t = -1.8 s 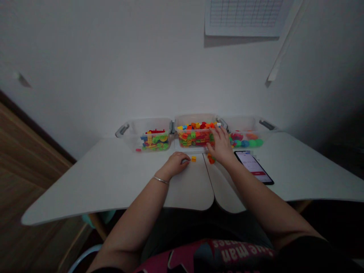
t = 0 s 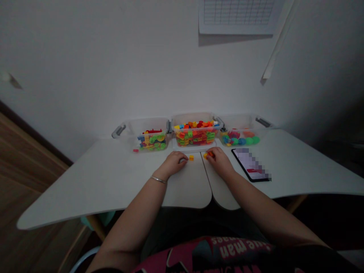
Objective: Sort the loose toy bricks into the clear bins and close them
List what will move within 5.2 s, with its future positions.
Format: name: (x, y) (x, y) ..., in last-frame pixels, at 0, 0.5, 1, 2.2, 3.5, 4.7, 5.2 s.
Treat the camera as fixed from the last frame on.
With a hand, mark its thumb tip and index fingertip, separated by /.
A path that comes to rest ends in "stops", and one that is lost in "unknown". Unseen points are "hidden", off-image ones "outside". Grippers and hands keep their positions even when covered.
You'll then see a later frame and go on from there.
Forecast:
orange toy brick: (210, 154) (212, 153) (194, 156) (209, 124) hidden hidden hidden
green toy brick: hidden hidden (191, 154) (188, 160) (188, 160) (202, 144) (208, 131)
left hand: (186, 162)/(188, 161) (186, 162)/(188, 161) (191, 159)/(192, 152) (186, 162)/(189, 159) stops
right hand: (208, 156)/(207, 153) (209, 152)/(210, 153) (192, 152)/(195, 153) (207, 127)/(206, 122) (199, 141)/(196, 133) (199, 147)/(199, 142) (207, 132)/(204, 127)

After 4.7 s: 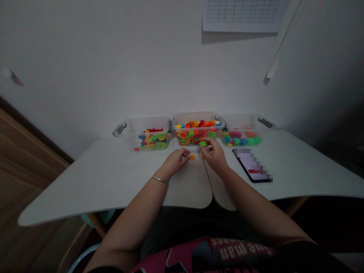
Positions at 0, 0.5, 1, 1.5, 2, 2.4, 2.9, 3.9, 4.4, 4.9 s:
green toy brick: (203, 143) (210, 130) (211, 124) hidden hidden hidden hidden hidden hidden hidden
yellow toy brick: (204, 156) (204, 156) (204, 156) (204, 156) (204, 156) (204, 155) hidden hidden (212, 119) hidden
right hand: (201, 147)/(200, 141) (208, 131)/(206, 126) (208, 125)/(207, 122) (206, 127)/(206, 122) (207, 155)/(207, 147) (206, 155)/(206, 148) (202, 159)/(196, 153) (209, 147)/(203, 149) (210, 121)/(204, 113) (199, 125)/(198, 127)

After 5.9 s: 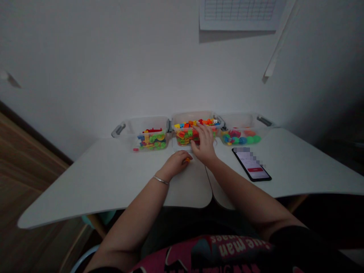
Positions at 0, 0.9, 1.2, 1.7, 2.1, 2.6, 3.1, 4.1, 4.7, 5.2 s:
yellow toy brick: (188, 160) (188, 159) (193, 155) (208, 120) (204, 125) hidden hidden hidden hidden hidden
clear bin full of colorful bricks: (195, 130) (195, 130) (195, 130) (195, 130) (195, 130) (194, 131) (195, 131) (196, 137) (192, 157) (191, 159)
left hand: (187, 162)/(192, 160) (189, 159)/(192, 153) (188, 158)/(190, 152) (182, 157)/(182, 146) (182, 158)/(182, 149) (181, 159)/(181, 150) (181, 157)/(182, 149) (170, 140)/(167, 128) (169, 158)/(173, 153) (166, 160)/(168, 154)
right hand: (193, 141)/(192, 127) (190, 156)/(191, 156) (192, 155)/(195, 153) (208, 123)/(207, 122) (205, 126)/(204, 123) (201, 134)/(201, 128) (203, 133)/(202, 129) (211, 143)/(209, 145) (202, 166)/(206, 170) (219, 149)/(216, 146)

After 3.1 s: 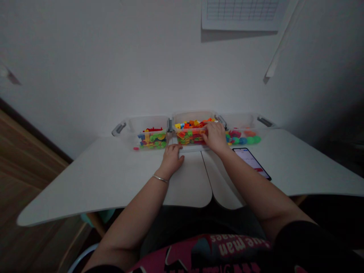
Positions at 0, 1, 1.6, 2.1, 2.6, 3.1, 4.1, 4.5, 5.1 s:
clear bin full of colorful bricks: (196, 130) (198, 136) (193, 157) (193, 159) (191, 157) (184, 158) (153, 159) stops
white lid with gray handle: (196, 148) (196, 148) (196, 148) (196, 148) (196, 148) (196, 148) (196, 139) stops
left hand: (181, 156)/(182, 149) (171, 139)/(168, 127) (170, 157)/(174, 152) (167, 160)/(169, 153) (195, 168)/(195, 162) (193, 170)/(193, 165) (192, 163)/(190, 154) stops
right hand: (204, 133)/(202, 128) (212, 142)/(209, 144) (203, 166)/(207, 169) (220, 149)/(217, 146) (224, 153)/(217, 142) (216, 155)/(212, 143) (213, 148)/(210, 148) (211, 147)/(210, 148) (210, 144)/(209, 142)

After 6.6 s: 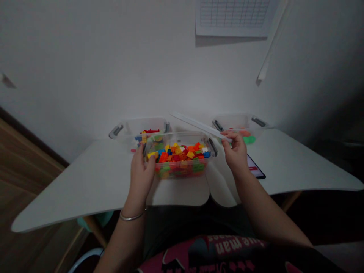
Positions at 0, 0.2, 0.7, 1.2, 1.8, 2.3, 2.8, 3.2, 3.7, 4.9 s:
clear bin full of colorful bricks: (179, 156) (182, 156) (192, 161) (193, 164) (193, 164) (193, 164) (193, 164) (193, 164) (194, 169) (193, 169)
white lid with gray handle: (199, 126) (198, 128) (190, 137) (190, 140) (197, 140) (194, 135) (193, 148) stops
left hand: (153, 156)/(146, 142) (155, 158)/(148, 143) (167, 158)/(145, 138) (160, 152)/(156, 145) (154, 146)/(146, 135) (160, 153)/(155, 141) (162, 155)/(161, 148) (164, 151)/(161, 141) (165, 150)/(166, 139) (163, 155)/(158, 139)
right hand: (222, 138)/(225, 139) (221, 139)/(224, 140) (218, 148)/(220, 148) (222, 152)/(223, 151) (224, 139)/(224, 134) (225, 139)/(226, 132) (224, 146)/(221, 144) (223, 143)/(221, 137) (216, 147)/(209, 140) (221, 149)/(222, 134)

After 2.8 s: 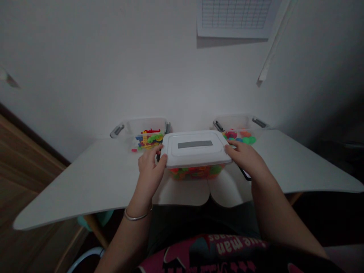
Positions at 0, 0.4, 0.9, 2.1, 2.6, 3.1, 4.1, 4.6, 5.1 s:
clear bin full of colorful bricks: (195, 170) (195, 170) (196, 168) (194, 168) (195, 168) (194, 169) (192, 167) (169, 168) (147, 175)
white lid with gray handle: (196, 147) (197, 148) (196, 147) (194, 149) (195, 149) (194, 148) (191, 148) (169, 151) (149, 153)
left hand: (165, 154)/(163, 147) (167, 150)/(164, 140) (167, 149)/(168, 138) (165, 154)/(161, 138) (171, 151)/(167, 137) (175, 150)/(171, 137) (174, 151)/(173, 142) (189, 157)/(191, 150) (184, 154)/(184, 147)
right hand: (225, 146)/(223, 144) (225, 143)/(223, 137) (218, 147)/(211, 140) (223, 149)/(224, 134) (221, 147)/(219, 135) (217, 147)/(216, 136) (222, 148)/(222, 135) (207, 148)/(203, 139) (196, 153)/(192, 144)

